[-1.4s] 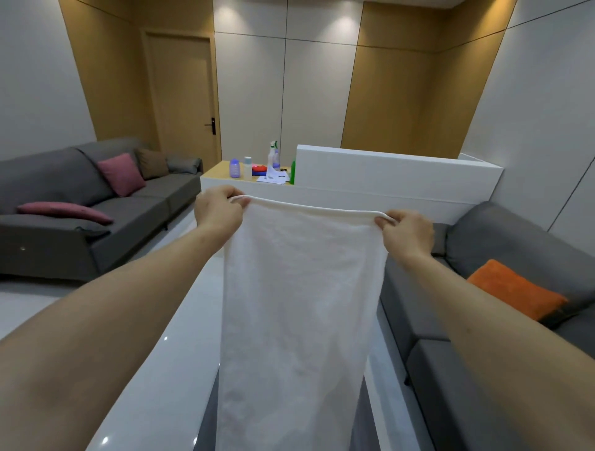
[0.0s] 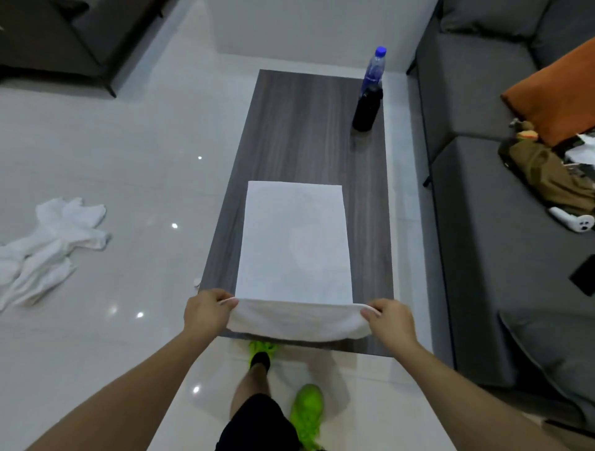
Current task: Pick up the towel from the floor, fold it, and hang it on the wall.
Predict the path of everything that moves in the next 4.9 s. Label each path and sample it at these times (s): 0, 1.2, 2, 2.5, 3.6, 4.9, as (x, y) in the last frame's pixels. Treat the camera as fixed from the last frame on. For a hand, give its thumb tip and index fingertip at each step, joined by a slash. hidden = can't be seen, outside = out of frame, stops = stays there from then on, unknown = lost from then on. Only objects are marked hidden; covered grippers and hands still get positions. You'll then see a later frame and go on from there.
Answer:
white towel: (295, 270) (293, 223) (297, 273) (298, 283) (58, 195) hidden
left hand: (234, 296)/(234, 300) (249, 237)/(241, 239) (241, 334)/(235, 317) (268, 349)/(280, 341) unknown
right hand: (365, 309)/(361, 314) (339, 249)/(345, 253) (342, 329)/(357, 312) (316, 349)/(308, 341) unknown

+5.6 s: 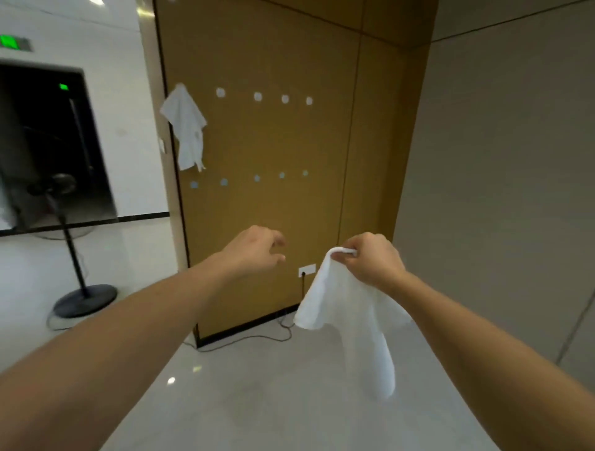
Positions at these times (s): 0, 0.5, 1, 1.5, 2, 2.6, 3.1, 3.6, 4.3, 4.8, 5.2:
white towel: (353, 312) (284, 232) (273, 196) (239, 166) (236, 137) (232, 133) (229, 132) (225, 127) (236, 142) hidden hidden
left hand: (285, 256)/(285, 242) (242, 198)/(238, 191) (245, 173)/(242, 178) (229, 142)/(229, 144) (218, 100)/(224, 101) (221, 98)/(223, 97) (222, 120)/(218, 120) (227, 131)/(219, 120) (312, 172)/(313, 164) (463, 242)/(474, 231) outside
right hand: (332, 250)/(338, 250) (272, 195)/(284, 202) (251, 172)/(262, 176) (232, 142)/(238, 146) (234, 105)/(234, 104) (228, 95)/(225, 99) (229, 122)/(229, 117) (236, 134)/(240, 125) (318, 181)/(328, 170) (468, 257)/(491, 247) outside

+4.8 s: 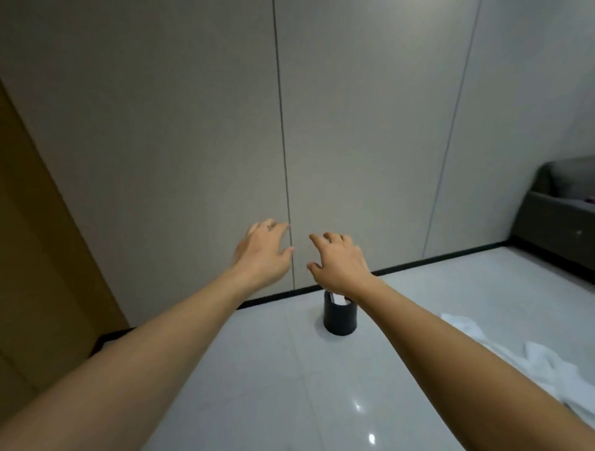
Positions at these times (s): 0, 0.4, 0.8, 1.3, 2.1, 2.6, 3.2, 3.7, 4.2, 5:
white towel: hidden hidden (477, 364) (477, 364) (477, 364) (483, 367) (497, 315) (593, 284) outside hidden
left hand: (291, 244)/(284, 221) (431, 259)/(428, 242) (468, 259)/(471, 249) (479, 270)/(481, 265) (481, 303)/(480, 304) (445, 330)/(444, 332) (487, 293)/(487, 296) outside outside unknown
right hand: (308, 259)/(313, 230) (440, 278)/(448, 259) (495, 291)/(506, 287) (525, 314)/(536, 319) (496, 330)/(497, 336) (461, 354)/(459, 358) (499, 305)/(496, 311) outside outside unknown

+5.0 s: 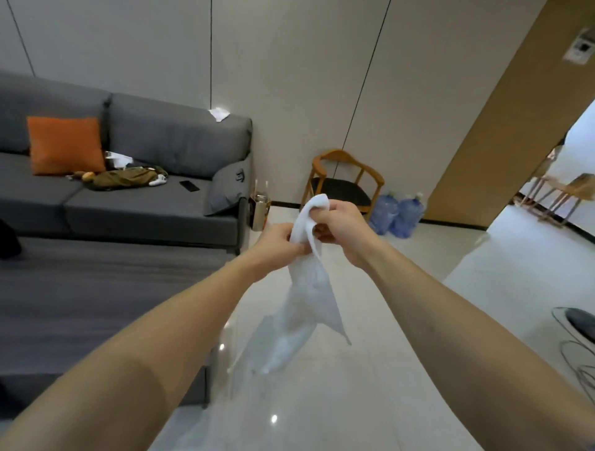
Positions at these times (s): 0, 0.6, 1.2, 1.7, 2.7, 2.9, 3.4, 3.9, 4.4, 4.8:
white towel: (302, 293) (296, 250) (221, 192) (65, 131) (169, 245) (158, 243) (57, 190) (61, 167) (167, 246) (178, 262)
left hand: (313, 244)/(315, 239) (293, 165)/(297, 172) (157, 119)/(158, 118) outside (145, 247)/(143, 256) (101, 231)/(104, 233) outside (17, 137)/(28, 140) (176, 260)/(175, 266) (153, 274)/(155, 280)
right hand: (310, 210)/(305, 212) (308, 191)/(309, 195) (250, 145)/(267, 151) (124, 55)/(125, 61) (171, 188)/(175, 191) (143, 179)/(148, 182) (40, 70)/(35, 75) (102, 109)/(97, 111) (194, 205)/(195, 208) (177, 219)/(181, 217)

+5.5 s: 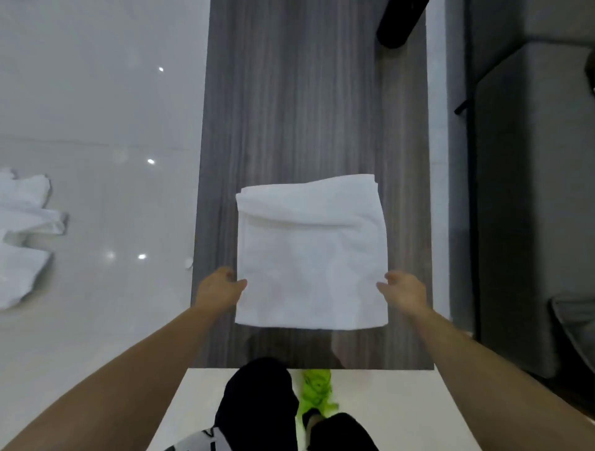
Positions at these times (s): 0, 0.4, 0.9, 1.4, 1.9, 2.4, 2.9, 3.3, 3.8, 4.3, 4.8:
white towel: (311, 254) (310, 255) (330, 325) (331, 191) (368, 257) hidden hidden hidden hidden hidden hidden
left hand: (244, 280)/(231, 274) (247, 323)/(243, 325) (196, 316)/(198, 303) (55, 68)/(69, 70) outside unknown
right hand: (379, 282)/(386, 276) (368, 317)/(370, 319) (452, 314)/(449, 292) outside/(587, 104) outside unknown

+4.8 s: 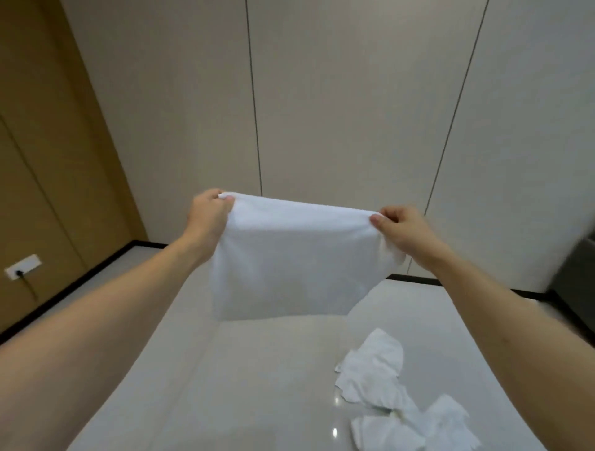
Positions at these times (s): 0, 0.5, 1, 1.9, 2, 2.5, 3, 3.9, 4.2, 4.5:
white towel: (296, 259) (131, 263) outside outside outside outside outside outside outside outside
left hand: (230, 202)/(232, 205) (38, 182)/(47, 189) outside outside outside outside outside outside outside outside
right hand: (372, 218)/(376, 232) (168, 198)/(185, 201) outside outside outside outside outside outside outside outside

